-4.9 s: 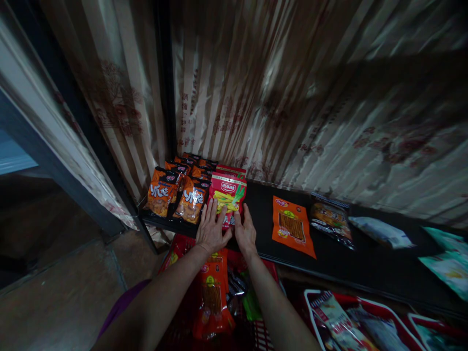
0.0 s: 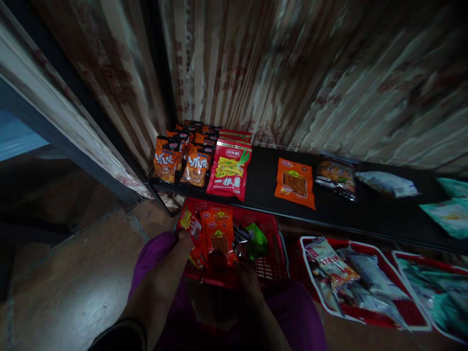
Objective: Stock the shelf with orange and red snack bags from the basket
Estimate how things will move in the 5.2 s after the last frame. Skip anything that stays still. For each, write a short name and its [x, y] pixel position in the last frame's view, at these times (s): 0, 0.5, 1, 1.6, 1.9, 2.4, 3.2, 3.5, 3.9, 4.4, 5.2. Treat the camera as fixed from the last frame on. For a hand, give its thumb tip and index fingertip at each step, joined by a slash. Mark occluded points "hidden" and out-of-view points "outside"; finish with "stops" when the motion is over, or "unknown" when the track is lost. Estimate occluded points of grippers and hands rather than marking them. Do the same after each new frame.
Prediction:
red snack bag with yellow sticks picture: hidden [213, 238] [255, 256] [246, 288] [235, 302] [244, 339] [252, 332] [259, 320] [231, 279] [232, 255] [245, 263]
right hand: [234, 261]/[232, 266] [223, 268]/[233, 246] [258, 273]/[253, 257] [267, 288]/[258, 269] [259, 302]/[252, 280] [284, 280]/[274, 260] [288, 259]/[278, 248] [294, 250]/[285, 242] [287, 273]/[273, 254] [254, 293]/[262, 283] [244, 308]/[253, 298]

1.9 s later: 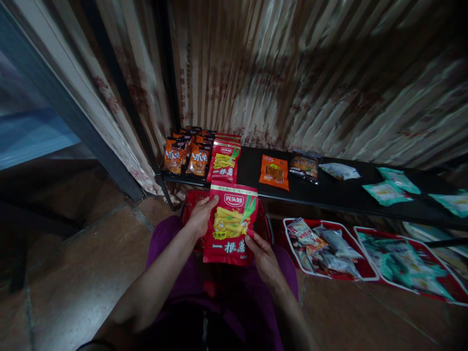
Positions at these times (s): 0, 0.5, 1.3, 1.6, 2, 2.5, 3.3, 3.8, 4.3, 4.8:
red snack bag with yellow sticks picture: [230, 224] [235, 224] [238, 222] [242, 216] [228, 205] [228, 194] [235, 197] [243, 192] [235, 189] [233, 192]
left hand: [222, 196]/[222, 197] [226, 198]/[228, 200] [224, 206]/[229, 207] [229, 216]/[232, 217] [217, 201]/[220, 203] [215, 193]/[218, 194] [221, 190]/[220, 194] [230, 203]/[228, 200] [223, 200]/[223, 200] [220, 202]/[220, 200]
right hand: [246, 236]/[242, 230] [257, 210]/[253, 205] [258, 197]/[255, 198] [262, 194]/[259, 195] [258, 207]/[253, 205] [241, 222]/[247, 221] [235, 224]/[241, 226] [238, 220]/[245, 223] [248, 216]/[252, 221] [251, 219]/[254, 222]

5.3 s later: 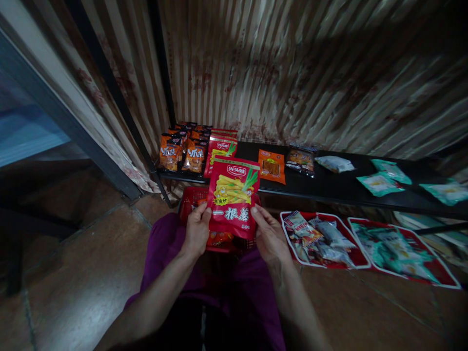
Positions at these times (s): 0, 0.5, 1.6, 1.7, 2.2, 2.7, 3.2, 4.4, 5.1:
red snack bag with yellow sticks picture: [233, 197] [234, 201] [241, 202] [239, 202] [230, 218] [229, 218] [229, 223] [224, 203] [214, 189]
left hand: [215, 208]/[217, 203] [215, 213]/[217, 209] [217, 211]/[216, 198] [216, 208]/[212, 194] [214, 198]/[218, 200] [213, 201]/[217, 206] [213, 200]/[215, 198] [207, 182]/[207, 181] [212, 201]/[214, 198]
right hand: [252, 208]/[252, 204] [252, 205]/[255, 206] [257, 206]/[259, 207] [257, 207]/[258, 208] [250, 211]/[252, 212] [251, 201]/[251, 202] [250, 201]/[251, 195] [244, 224]/[241, 214] [218, 239]/[216, 222]

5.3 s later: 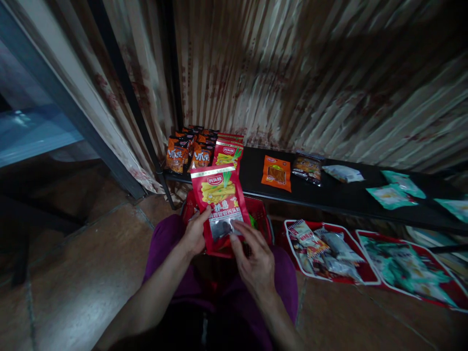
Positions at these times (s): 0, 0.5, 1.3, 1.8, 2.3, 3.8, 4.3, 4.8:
red snack bag with yellow sticks picture: [222, 205] [238, 233] [238, 231] [238, 231] [234, 222] [234, 196] [232, 196] [229, 208]
left hand: [214, 206]/[218, 206] [222, 224]/[230, 230] [218, 219]/[230, 228] [220, 215]/[227, 222] [214, 209]/[221, 213] [223, 219]/[224, 216] [220, 213]/[219, 211] [215, 200]/[217, 204]
right hand: [233, 237]/[232, 223] [262, 203]/[260, 203] [261, 202]/[261, 206] [261, 203]/[261, 205] [254, 210]/[255, 210] [250, 222]/[251, 224] [250, 226]/[249, 230] [249, 237]/[246, 241]

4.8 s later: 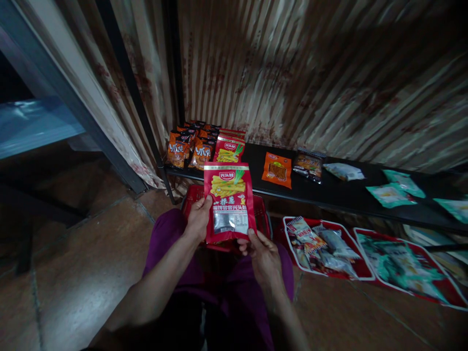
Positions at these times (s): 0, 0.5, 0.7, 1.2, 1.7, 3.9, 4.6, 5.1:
red snack bag with yellow sticks picture: [229, 202] [233, 212] [232, 212] [229, 209] [229, 194] [228, 157] [230, 155] [229, 161]
left hand: [215, 194]/[217, 198] [220, 202]/[220, 206] [220, 202]/[222, 205] [217, 200]/[220, 204] [218, 200]/[225, 201] [218, 173]/[212, 159] [228, 177]/[225, 162] [229, 176]/[225, 160]
right hand: [248, 230]/[244, 234] [251, 211]/[247, 210] [250, 208]/[248, 208] [248, 212]/[249, 199] [224, 220]/[234, 201] [234, 174]/[235, 174] [235, 171]/[242, 168] [244, 163]/[244, 163]

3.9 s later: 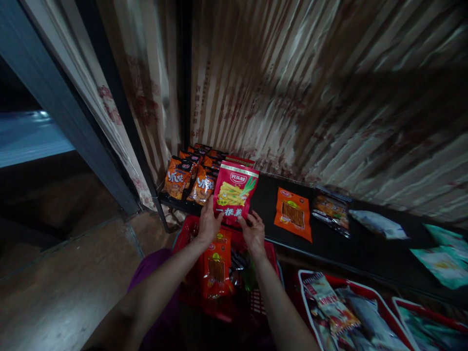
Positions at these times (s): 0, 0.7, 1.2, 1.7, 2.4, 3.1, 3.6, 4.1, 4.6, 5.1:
left hand: [221, 213]/[214, 195] [232, 219]/[230, 201] [234, 219]/[231, 200] [233, 218]/[231, 200] [235, 214]/[233, 196] stops
right hand: [240, 216]/[241, 214] [242, 213]/[249, 208] [252, 204]/[252, 202] unknown

